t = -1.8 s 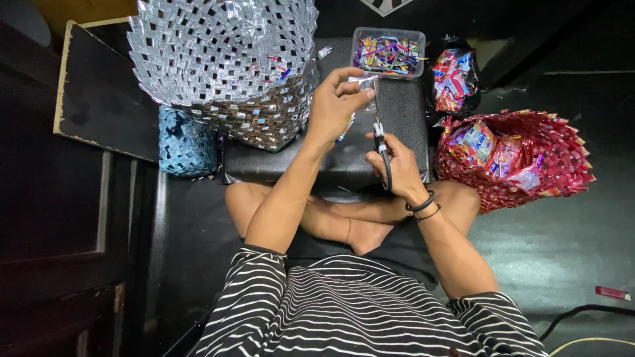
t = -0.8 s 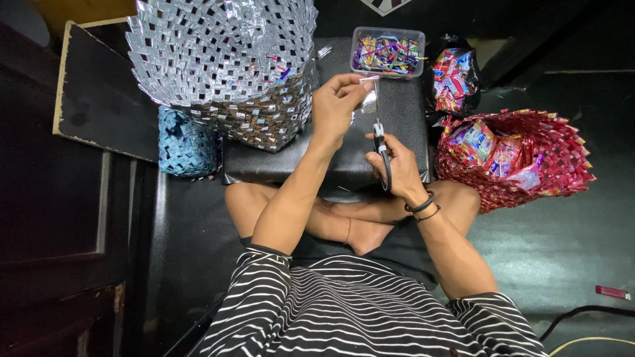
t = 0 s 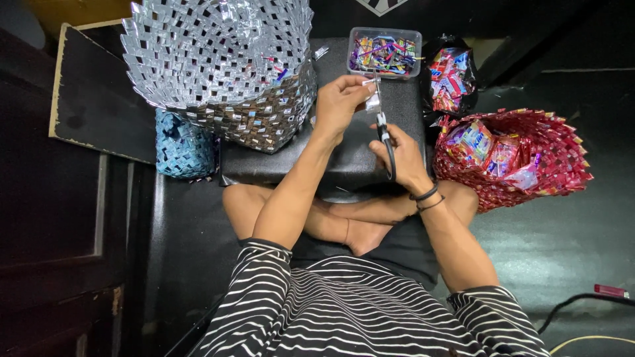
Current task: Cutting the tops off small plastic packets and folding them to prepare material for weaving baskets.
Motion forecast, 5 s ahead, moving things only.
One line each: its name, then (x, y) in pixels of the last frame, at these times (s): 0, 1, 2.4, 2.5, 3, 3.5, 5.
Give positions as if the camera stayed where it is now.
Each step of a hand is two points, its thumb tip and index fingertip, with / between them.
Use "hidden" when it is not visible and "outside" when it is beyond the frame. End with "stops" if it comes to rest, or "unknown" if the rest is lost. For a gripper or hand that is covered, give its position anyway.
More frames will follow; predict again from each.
black-handled scissors: (383, 125) (405, 72) (388, 115) stops
silver foil packet piece: (371, 95) (384, 53) (378, 92) (379, 93) (378, 98) (377, 99) (382, 106)
left hand: (375, 88)/(367, 82) (381, 45)/(382, 46) (368, 97)/(367, 93) (375, 100)/(373, 96) (371, 104)/(373, 100) (377, 105)/(374, 99) (381, 116)/(379, 112)
right hand: (370, 144)/(372, 129) (383, 89)/(382, 91) (383, 102)/(384, 97) (383, 101)/(384, 97) (382, 107)/(381, 98) (380, 113)/(383, 105) (389, 114)/(387, 117)

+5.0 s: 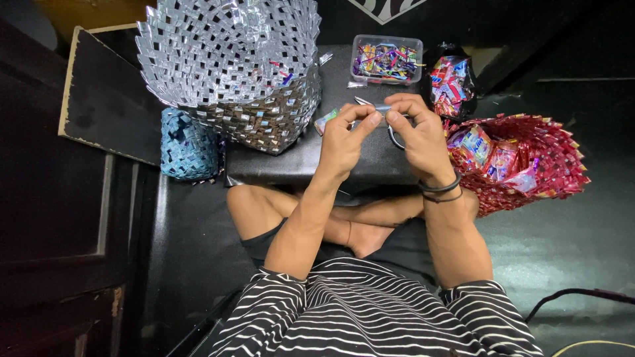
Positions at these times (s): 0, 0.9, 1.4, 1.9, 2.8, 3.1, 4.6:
left hand: (381, 117)/(379, 114) (384, 123)/(382, 119) (383, 122)/(380, 115) (384, 114)/(384, 108) (388, 128)/(387, 122) stops

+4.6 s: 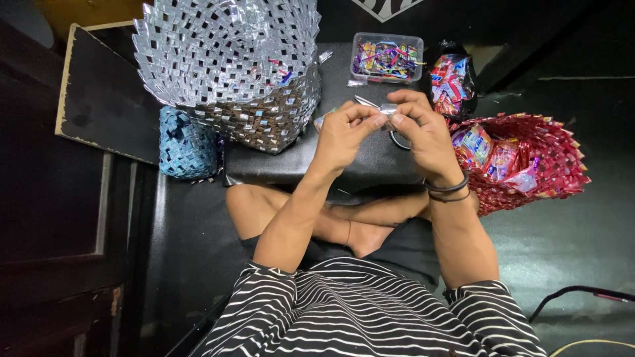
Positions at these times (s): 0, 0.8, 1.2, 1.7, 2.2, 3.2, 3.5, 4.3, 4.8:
silver foil packet piece: (388, 111) (388, 109) (391, 111) (390, 110) (388, 107) (389, 111) (387, 110) (389, 133) (388, 117)
left hand: (388, 122)/(383, 117) (386, 119)/(383, 115) (393, 123)/(390, 119) (393, 123)/(390, 116) (388, 122)/(383, 112) (383, 125)/(373, 99) (385, 124)/(379, 104) (374, 127)/(370, 110) (384, 123)/(381, 112)
right hand: (392, 119)/(390, 123) (390, 120)/(393, 122) (391, 119)/(398, 122) (389, 120)/(395, 118) (389, 119)/(392, 118) (396, 116)/(396, 121) (391, 122)/(391, 121) (409, 126)/(406, 142) (389, 128)/(393, 109)

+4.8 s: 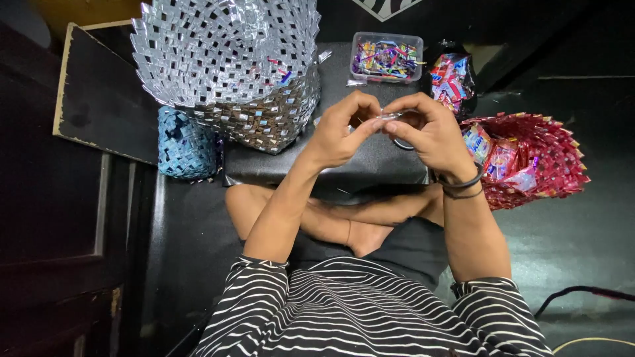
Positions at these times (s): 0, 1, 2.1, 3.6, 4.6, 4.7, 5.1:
silver foil packet piece: (388, 117) (384, 114) (386, 111) (376, 109) (381, 109) stops
right hand: (389, 129)/(393, 109) (385, 119)/(388, 112) stops

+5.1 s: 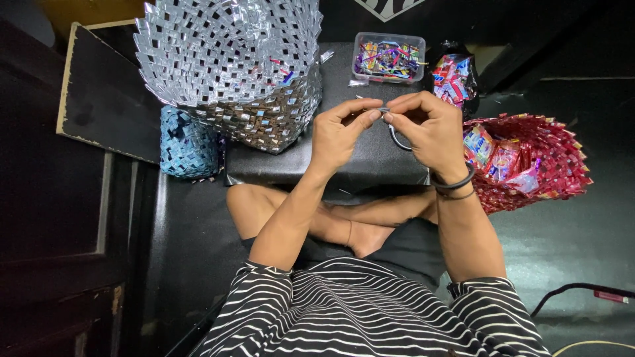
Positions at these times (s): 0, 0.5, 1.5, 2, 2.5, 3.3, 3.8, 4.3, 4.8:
silver foil packet piece: (383, 111) (385, 116) (381, 112) (379, 109) (376, 114) (366, 116) (347, 80) (333, 70) (333, 70)
colorful Klin detergent packet: hidden hidden hidden hidden hidden (328, 118) (339, 123) stops
left hand: (379, 114)/(377, 103) (381, 120)/(382, 111) (377, 113)/(377, 105) (370, 108)/(377, 102) (374, 117)/(374, 115) (358, 118)/(356, 127) (339, 133)/(333, 136) (342, 136)/(335, 123) (337, 131)/(339, 124)
right hand: (386, 116)/(393, 113) (387, 118)/(391, 115) (384, 115)/(386, 106) (390, 113)/(384, 106) (384, 117)/(382, 110) (380, 118)/(380, 119) (369, 91)/(367, 84) (346, 129)/(352, 113) (350, 131)/(352, 107)

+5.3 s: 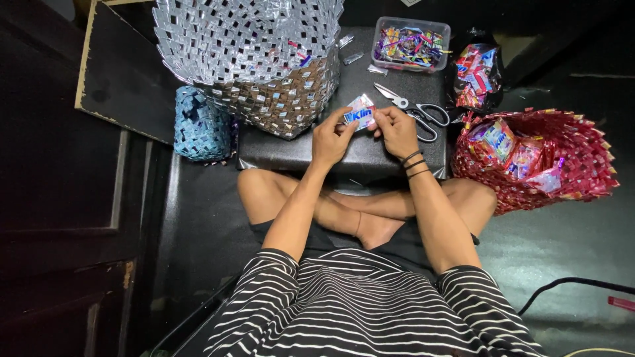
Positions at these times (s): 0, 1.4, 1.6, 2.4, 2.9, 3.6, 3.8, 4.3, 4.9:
left hand: (357, 124)/(351, 110) (362, 120)/(362, 118) (366, 119)/(365, 118) stops
right hand: (377, 114)/(371, 115) (376, 116)/(379, 108) (380, 112)/(381, 105) (371, 114)/(377, 112) stops

